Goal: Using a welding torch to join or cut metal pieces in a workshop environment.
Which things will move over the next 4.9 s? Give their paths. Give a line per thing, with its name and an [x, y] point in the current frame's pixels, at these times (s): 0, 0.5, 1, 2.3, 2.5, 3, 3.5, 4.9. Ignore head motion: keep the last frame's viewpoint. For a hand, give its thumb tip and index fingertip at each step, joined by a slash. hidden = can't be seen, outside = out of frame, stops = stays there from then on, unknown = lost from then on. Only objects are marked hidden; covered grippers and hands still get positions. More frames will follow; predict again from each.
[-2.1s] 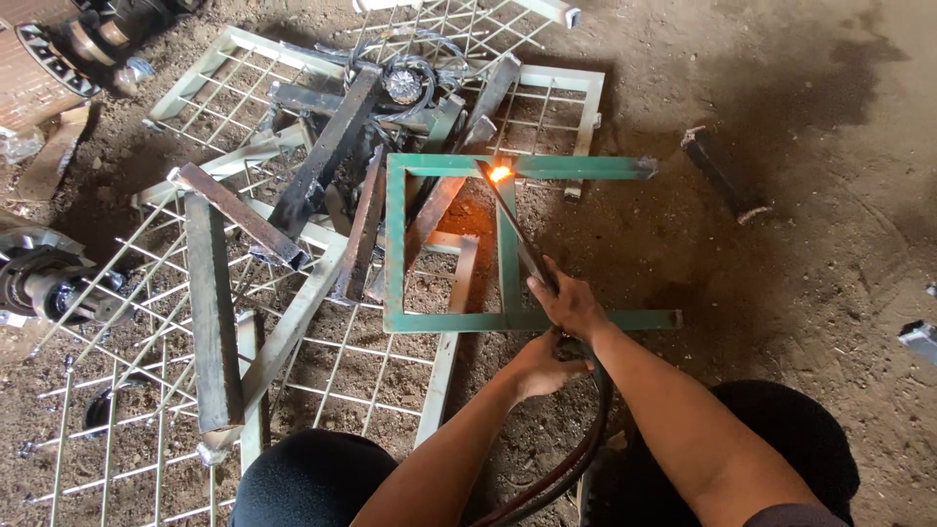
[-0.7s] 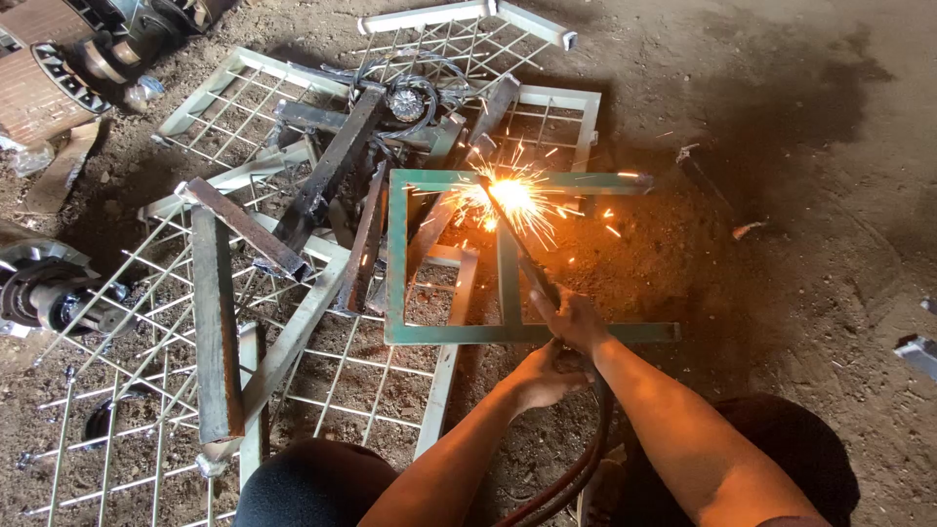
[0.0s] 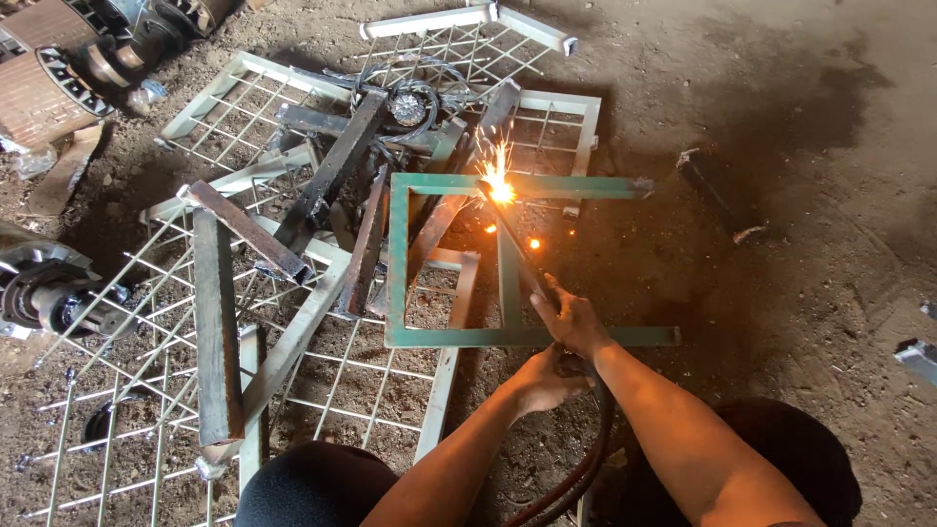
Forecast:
left hand: [593, 385]/[578, 351] [594, 384]/[580, 351] [594, 385]/[581, 350] [597, 387]/[581, 345] [596, 387]/[577, 343] [595, 386]/[575, 345] [514, 339]/[519, 347] [500, 349]/[472, 355]
right hand: [534, 300]/[548, 276] [534, 299]/[552, 274] [536, 299]/[551, 275] [541, 300]/[554, 281] [541, 299]/[550, 282] [538, 298]/[550, 304] [522, 270]/[513, 286] [539, 286]/[502, 295]

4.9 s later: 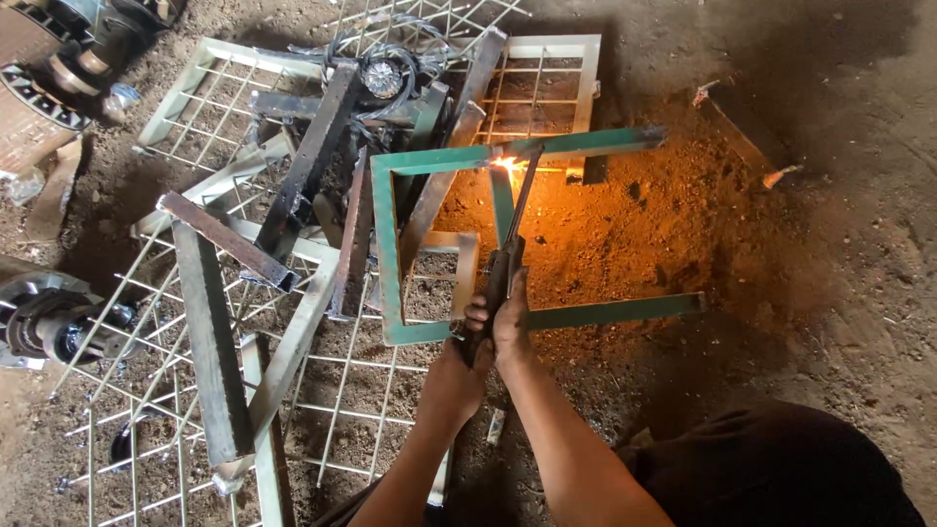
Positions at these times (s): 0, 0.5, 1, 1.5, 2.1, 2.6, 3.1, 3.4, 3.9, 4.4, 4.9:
right hand: [528, 268]/[490, 281] [525, 266]/[483, 281] [525, 265]/[485, 280] [524, 266]/[484, 287] [523, 275]/[486, 286] [524, 274]/[480, 297] [520, 275]/[478, 290] [518, 274]/[477, 297] [523, 278]/[477, 296] [526, 278]/[479, 288] [520, 277]/[476, 297]

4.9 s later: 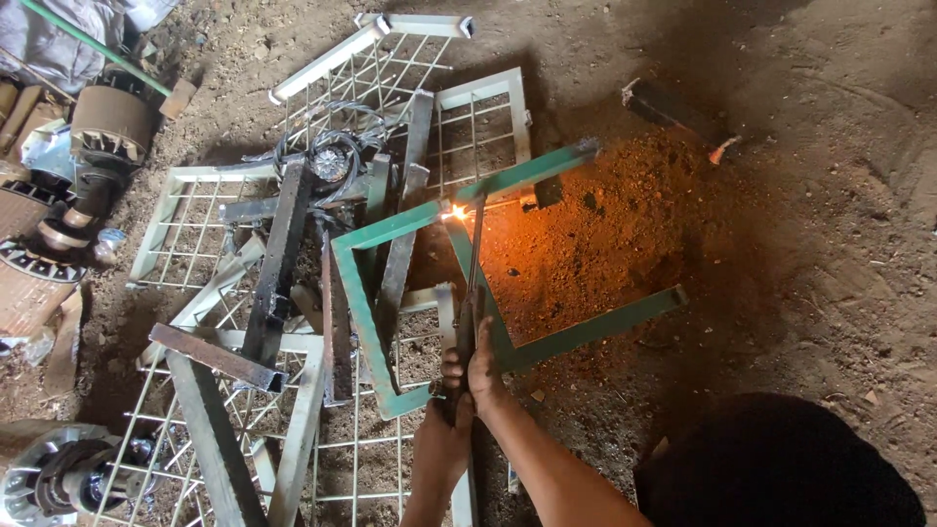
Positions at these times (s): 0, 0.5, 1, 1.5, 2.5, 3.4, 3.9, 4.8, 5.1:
gas cutting torch: [470, 305] [468, 307] [469, 306] [469, 304] [459, 281] [480, 276] [480, 276] [486, 274] [488, 274]
left hand: [464, 398]/[449, 405] [463, 397]/[448, 405] [466, 395]/[448, 405] [465, 387]/[461, 395] [481, 289]/[495, 288] [501, 286]/[514, 283] stops
right hand: [495, 319]/[459, 349] [494, 321]/[461, 329] [494, 319]/[462, 355] [474, 315]/[457, 338] [502, 340]/[499, 288] [503, 317]/[513, 271] [497, 317]/[515, 280] [506, 312]/[518, 269] [510, 309]/[518, 271]

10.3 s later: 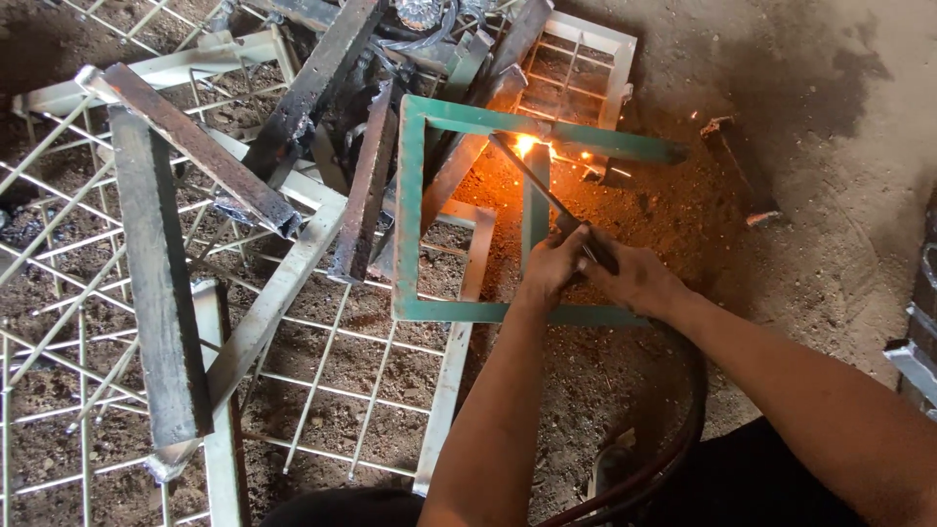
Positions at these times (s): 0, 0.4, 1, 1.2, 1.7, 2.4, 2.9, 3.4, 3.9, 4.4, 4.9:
gas cutting torch: [564, 215] [561, 218] [571, 227] [585, 211] [606, 207] [671, 172] [747, 170] [849, 260] [779, 297] [680, 304] [692, 308]
green metal tube frame: [534, 224] [533, 227] [536, 233] [548, 235] [568, 226] [595, 222] [593, 207] [676, 194] [691, 155] [735, 196] [631, 208]
left hand: [580, 227]/[580, 237] [497, 284]/[480, 316] [476, 293]/[466, 305] [487, 288]/[471, 297] [507, 253]/[484, 244] [524, 229]/[490, 215] [534, 177]/[489, 158] [573, 121]/[489, 102] [570, 76]/[554, 24] [576, 166]/[557, 85] [519, 86]/[508, 43]
right hand: [579, 266]/[587, 228] [577, 268]/[594, 227] [589, 293]/[604, 228] [591, 290]/[612, 221] [610, 279]/[634, 231] [666, 255]/[705, 194] [731, 271]/[783, 201] [802, 331]/[871, 292] [756, 353]/[764, 355] [715, 384]/[711, 316] [729, 390]/[725, 316]

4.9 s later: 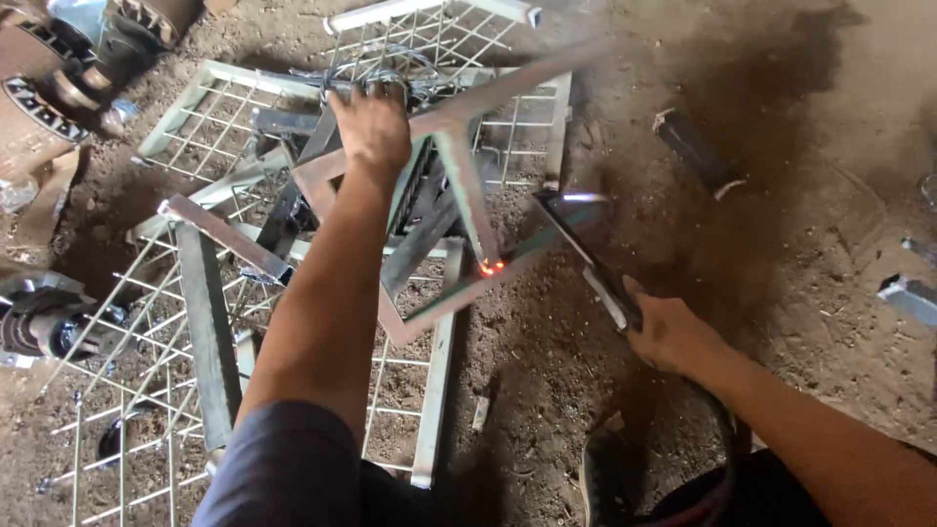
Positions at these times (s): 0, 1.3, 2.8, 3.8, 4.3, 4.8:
gas cutting torch: [594, 268] [547, 314] [559, 327] stops
green metal tube frame: [467, 190] [429, 225] stops
left hand: [415, 125]/[400, 99] [511, 396]/[515, 381] [564, 322]/[573, 324] stops
right hand: [635, 334]/[632, 271] [595, 373]/[572, 308] [592, 400]/[588, 329] [595, 386]/[592, 335] stops

